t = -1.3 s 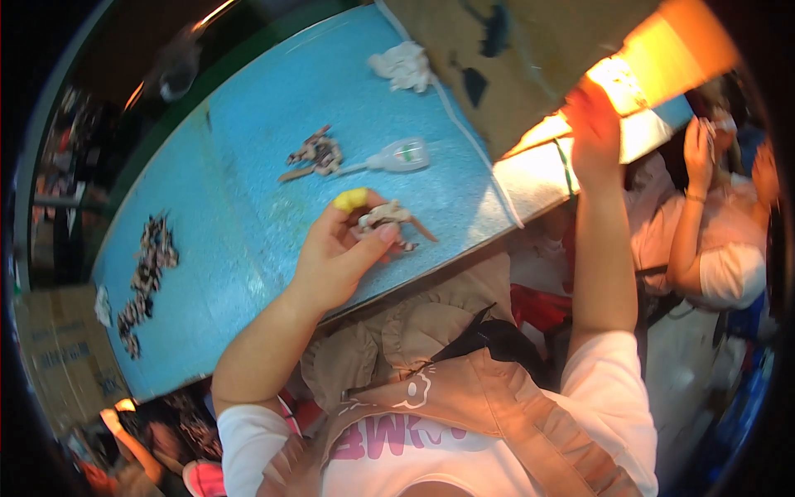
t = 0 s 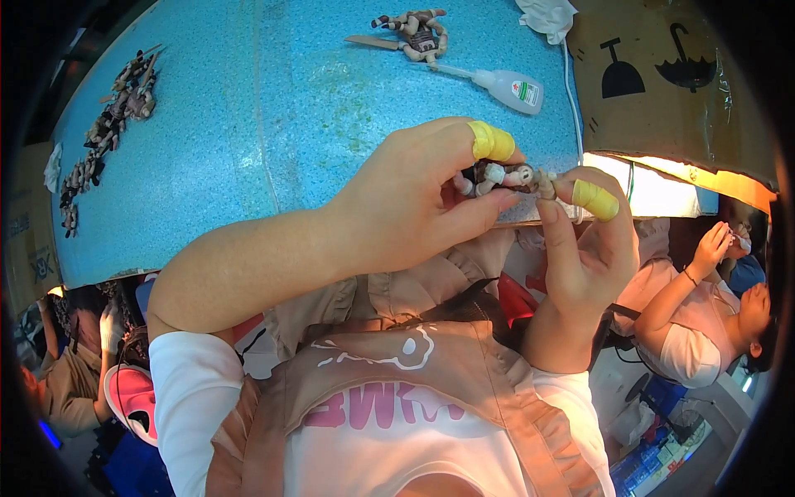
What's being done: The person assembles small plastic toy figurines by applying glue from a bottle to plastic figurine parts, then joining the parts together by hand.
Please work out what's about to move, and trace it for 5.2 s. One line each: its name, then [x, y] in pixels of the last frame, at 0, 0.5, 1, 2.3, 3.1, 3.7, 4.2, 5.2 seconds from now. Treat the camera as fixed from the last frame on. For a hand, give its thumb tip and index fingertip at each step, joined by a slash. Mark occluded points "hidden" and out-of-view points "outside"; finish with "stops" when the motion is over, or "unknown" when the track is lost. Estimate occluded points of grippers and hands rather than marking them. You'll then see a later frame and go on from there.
brown and beige toy figurine: [509, 178] [507, 181] [501, 206] [522, 194] [524, 199] [514, 183] [501, 190] [498, 189]
left hand: [498, 205]/[513, 161] [489, 207]/[519, 158] [472, 221]/[516, 183] [500, 254]/[515, 155] [505, 264]/[520, 159] [515, 210]/[519, 106] [506, 214]/[519, 122] [506, 218]/[519, 124]
right hand: [535, 203]/[563, 191] [521, 225]/[547, 206] [511, 217]/[523, 199] [490, 253]/[541, 164] [496, 266]/[543, 170] [511, 210]/[543, 166] [498, 213]/[524, 174] [498, 214]/[519, 177]

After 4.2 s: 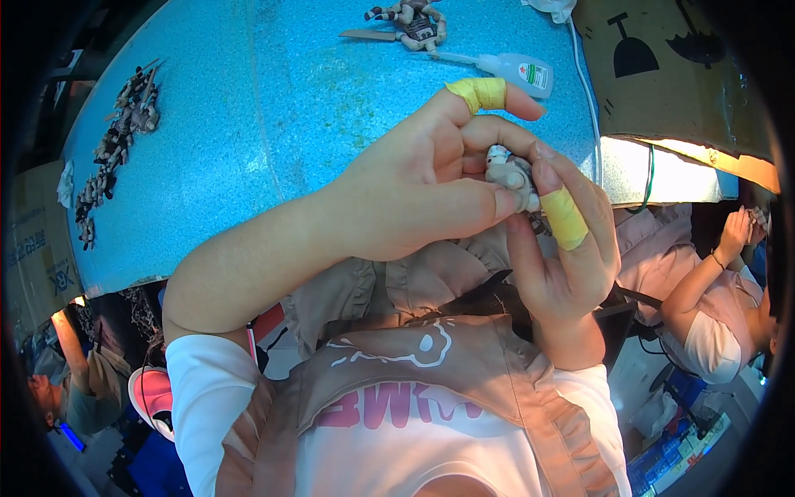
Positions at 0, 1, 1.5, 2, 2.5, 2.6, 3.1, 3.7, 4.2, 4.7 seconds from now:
brown and beige toy figurine: [513, 180] [511, 180] [533, 201] [516, 148] [132, 93] [133, 98] [141, 120] stops
brown and beige toy figurine: [419, 26] [419, 26] [419, 26] [419, 26] [419, 26] [419, 26] [405, 21] [485, 135] [439, 112] [431, 115]
white glue bottle with long nozzle: [522, 73] [522, 73] [522, 73] [522, 73] [509, 84] [518, 80] [600, 165] [569, 144] [607, 282] [554, 304]
left hand: [517, 207]/[528, 107] [517, 211]/[528, 109] [501, 232]/[562, 159] [489, 169]/[537, 107] [134, 105]/[115, 87] [175, 83]/[158, 52] [415, 52]/[432, 11] [491, 155]/[504, 110] [474, 146]/[459, 88] [468, 136]/[448, 82]
right hand: [512, 204]/[534, 163] [513, 206]/[530, 167] [529, 213]/[545, 173] [555, 181]/[574, 125] [523, 100]/[528, 61] [527, 101]/[534, 65] [596, 179]/[607, 135] [616, 170]/[571, 94] [630, 293]/[662, 250] [567, 346]/[601, 313]

